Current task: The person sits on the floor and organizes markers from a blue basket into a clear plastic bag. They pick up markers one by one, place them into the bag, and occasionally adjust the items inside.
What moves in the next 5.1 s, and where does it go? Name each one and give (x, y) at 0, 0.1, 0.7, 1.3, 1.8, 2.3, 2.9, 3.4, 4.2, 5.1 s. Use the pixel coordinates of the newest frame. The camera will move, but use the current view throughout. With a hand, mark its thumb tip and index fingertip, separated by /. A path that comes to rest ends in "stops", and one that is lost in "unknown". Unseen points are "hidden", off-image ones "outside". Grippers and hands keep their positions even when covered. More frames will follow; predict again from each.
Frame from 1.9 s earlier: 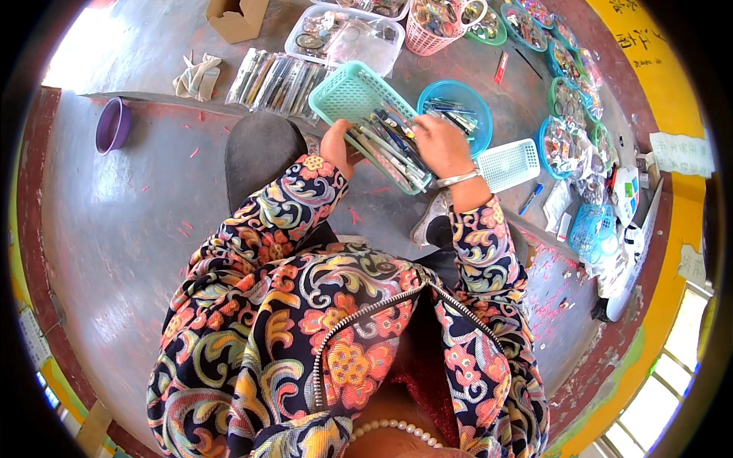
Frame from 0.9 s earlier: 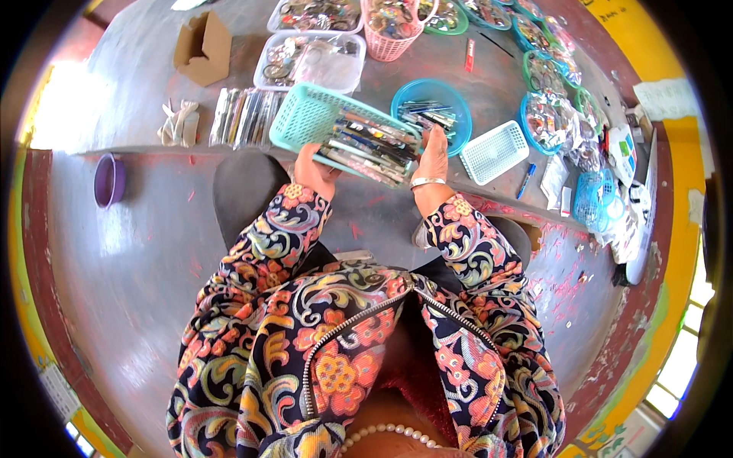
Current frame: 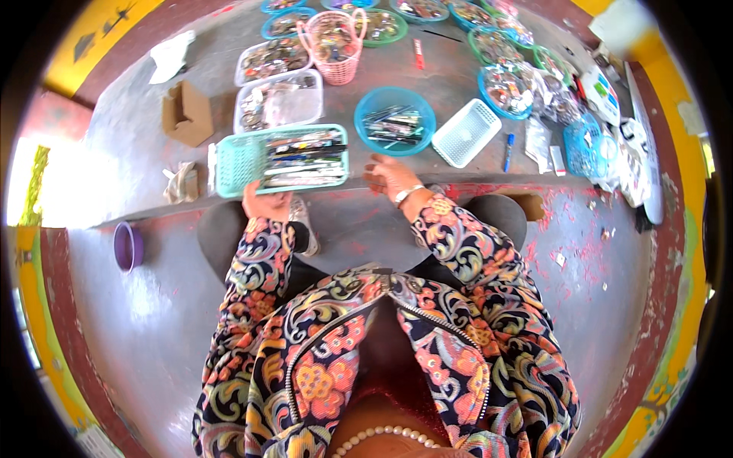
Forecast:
mint green rectangular basket: (283, 159) (288, 158) (350, 155) (362, 206) (366, 216) (361, 216) stops
clear zip plastic bag: (294, 101) (294, 101) (294, 101) (294, 101) (294, 101) (294, 101) (294, 101) (294, 101) (280, 96) (243, 61)
left hand: (256, 183)/(263, 173) (264, 177)/(274, 168) (283, 172)/(302, 156) (303, 234)/(304, 219) (306, 239)/(304, 226) (287, 231)/(284, 217) (273, 188)/(272, 188) (264, 118)/(262, 124) (271, 116)/(259, 118) (233, 80)/(227, 77)
right hand: (372, 166)/(369, 155) (378, 163)/(373, 153) (434, 175)/(423, 165) (436, 191)/(422, 193) (433, 238)/(456, 210) (412, 243)/(415, 213) (401, 236)/(404, 208) (409, 238)/(411, 214) (405, 247)/(410, 222) (410, 241)/(406, 221)

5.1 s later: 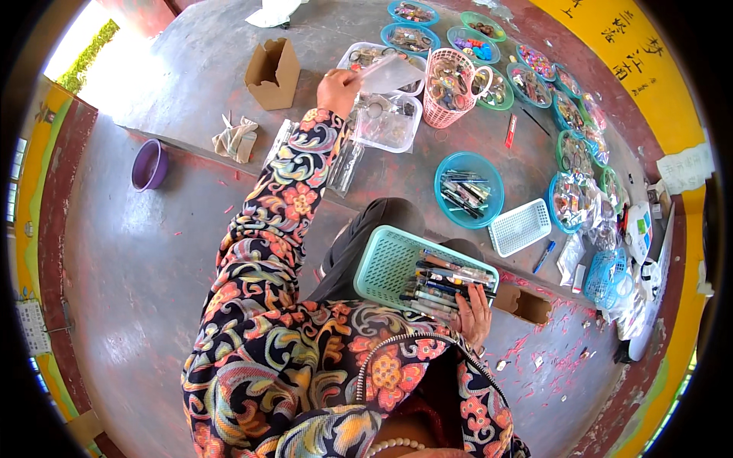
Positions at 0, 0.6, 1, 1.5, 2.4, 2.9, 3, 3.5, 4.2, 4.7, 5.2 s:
mint green rectangular basket: (425, 275) (424, 260) stops
clear zip plastic bag: (388, 74) (437, 198) (447, 251) (441, 254) (453, 275) (445, 272) (446, 274) (430, 262) (434, 270) (435, 258) (425, 263)
left hand: (360, 82)/(354, 75) (411, 226)/(407, 220) (424, 268)/(418, 255) (424, 268)/(415, 257) (428, 281)/(427, 275) (426, 277)/(427, 271) (422, 272)/(426, 267) (415, 267)/(420, 251) (411, 284)/(421, 276) (405, 262)/(414, 260) (395, 264)/(404, 261)
right hand: (454, 312)/(459, 295) (453, 317)/(464, 296) (435, 325)/(436, 310) (431, 322)/(426, 310) (457, 302)/(457, 296) (450, 302)/(449, 297) (445, 303)/(443, 298) (439, 301)/(438, 291) (447, 292)/(447, 286) (480, 294)/(484, 286) (482, 289)/(483, 281)

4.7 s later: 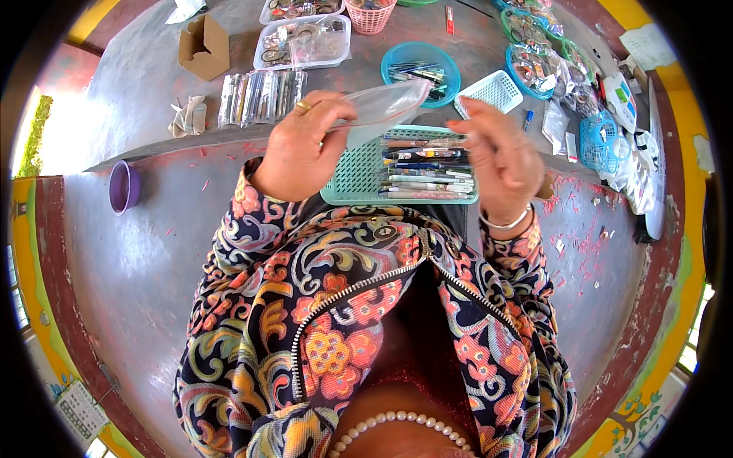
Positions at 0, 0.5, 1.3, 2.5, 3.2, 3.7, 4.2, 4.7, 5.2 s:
clear zip plastic bag: (383, 110) (370, 118) (370, 114) (386, 143) (372, 143) (354, 132) (363, 113) (354, 103) (353, 101)
dark patterned pen with blue end: hidden (439, 155) (455, 149) (376, 125) (355, 125) hidden hidden hidden hidden
left hand: (342, 128)/(351, 116) (330, 137)/(339, 125) (335, 135)/(339, 124) (354, 148)/(364, 105) (354, 145)/(357, 106) (340, 125)/(335, 74) (334, 122)/(338, 93) (317, 109)/(325, 90) (316, 109)/(321, 89)
right hand: (467, 131)/(467, 110) (473, 161)/(471, 148) (488, 157)/(484, 145) (410, 121)/(404, 99) (373, 126)/(366, 114) (358, 123)/(347, 86) (377, 100)/(377, 94) (407, 89)/(403, 82) (425, 144)/(421, 137)

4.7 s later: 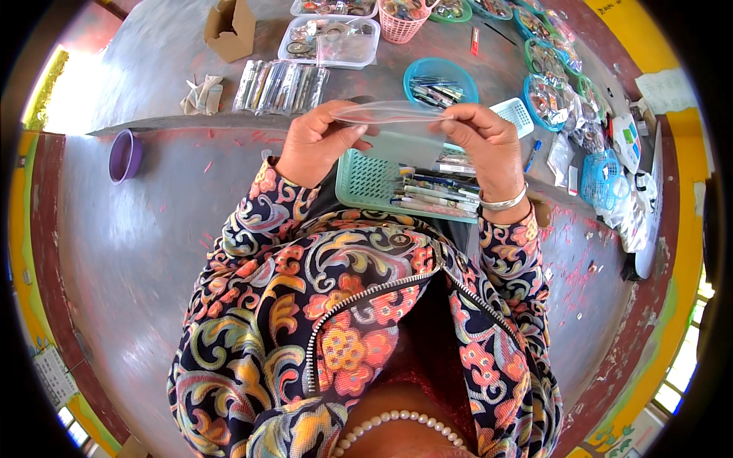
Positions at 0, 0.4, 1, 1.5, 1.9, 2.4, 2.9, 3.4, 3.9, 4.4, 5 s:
clear zip plastic bag: (395, 128) (392, 124) (398, 136) (399, 137) (399, 138) (410, 144) (402, 143) (405, 146) (386, 140) (382, 143) (392, 136)
blue and white pen: hidden hidden (436, 176) (497, 176) (518, 153) (512, 130) (438, 116) (398, 116) (388, 126) hidden hidden
left hand: (360, 128)/(369, 111) (357, 126)/(363, 108) (369, 139)/(374, 116) (369, 140)/(375, 121) (369, 141)/(375, 122) (374, 146)/(385, 125) (372, 148)/(384, 123) (374, 151)/(384, 129) (376, 149)/(382, 126) (382, 144)/(385, 124) (365, 136)/(379, 116)
right hand: (445, 124)/(441, 116) (447, 169)/(444, 162) (459, 177)/(451, 168) (507, 161)/(500, 139) (525, 160)/(509, 135) (513, 123)/(527, 106) (427, 122)/(429, 114) (412, 110)/(414, 100) (393, 128)/(396, 120) (385, 132)/(385, 130) (458, 134)/(456, 133)

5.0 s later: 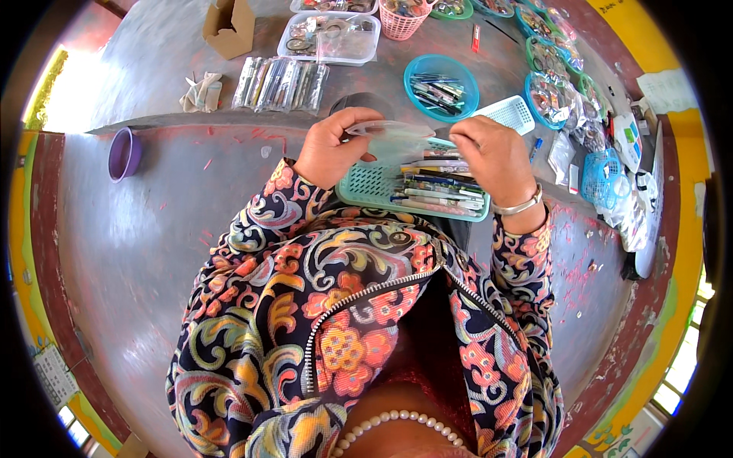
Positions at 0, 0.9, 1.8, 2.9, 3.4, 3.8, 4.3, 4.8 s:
clear zip plastic bag: (393, 140) (393, 139) (395, 138) (396, 139) (380, 138) (375, 136) (387, 136) (395, 133)
brown patterned pen: (433, 163) (429, 161) (493, 141) (410, 125) (380, 130) hidden hidden hidden
right hand: (458, 138)/(456, 136) (462, 161)/(461, 157) (531, 160)/(525, 139) (456, 124)/(439, 100) (393, 128)/(391, 124) (387, 130)/(383, 117) (420, 127)/(419, 124) (440, 126)/(436, 123)

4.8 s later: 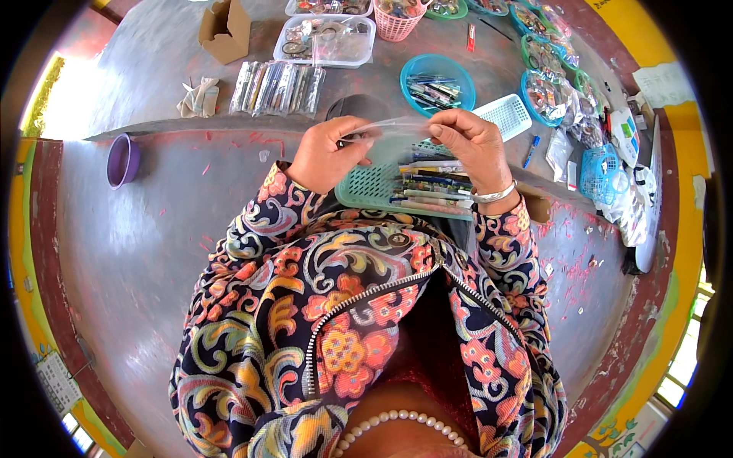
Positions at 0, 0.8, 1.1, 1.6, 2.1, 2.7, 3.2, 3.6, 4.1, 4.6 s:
clear zip plastic bag: (391, 137) (386, 137) (387, 135) (390, 136) (390, 135) (384, 144) (387, 137) (373, 141) (388, 140) (388, 144)
white pen: hidden (448, 162) (453, 161) (495, 161) (480, 165) (451, 141) (393, 129) hidden hidden hidden
left hand: (370, 142)/(377, 130) (365, 146)/(371, 119) (360, 135)/(369, 120) (354, 126)/(366, 121) (359, 130)/(372, 125) (367, 142)/(378, 133) (365, 133)/(382, 132) (363, 131)/(380, 129) (372, 150)/(379, 124) (371, 149)/(375, 135)
right hand: (435, 129)/(431, 127) (482, 171)/(480, 163) (488, 169)/(485, 161) (508, 171)/(502, 162) (518, 169)/(514, 160) (493, 151)/(492, 131) (417, 129)/(411, 116) (390, 137)/(387, 130) (465, 115)/(456, 106) (483, 183)/(481, 171)

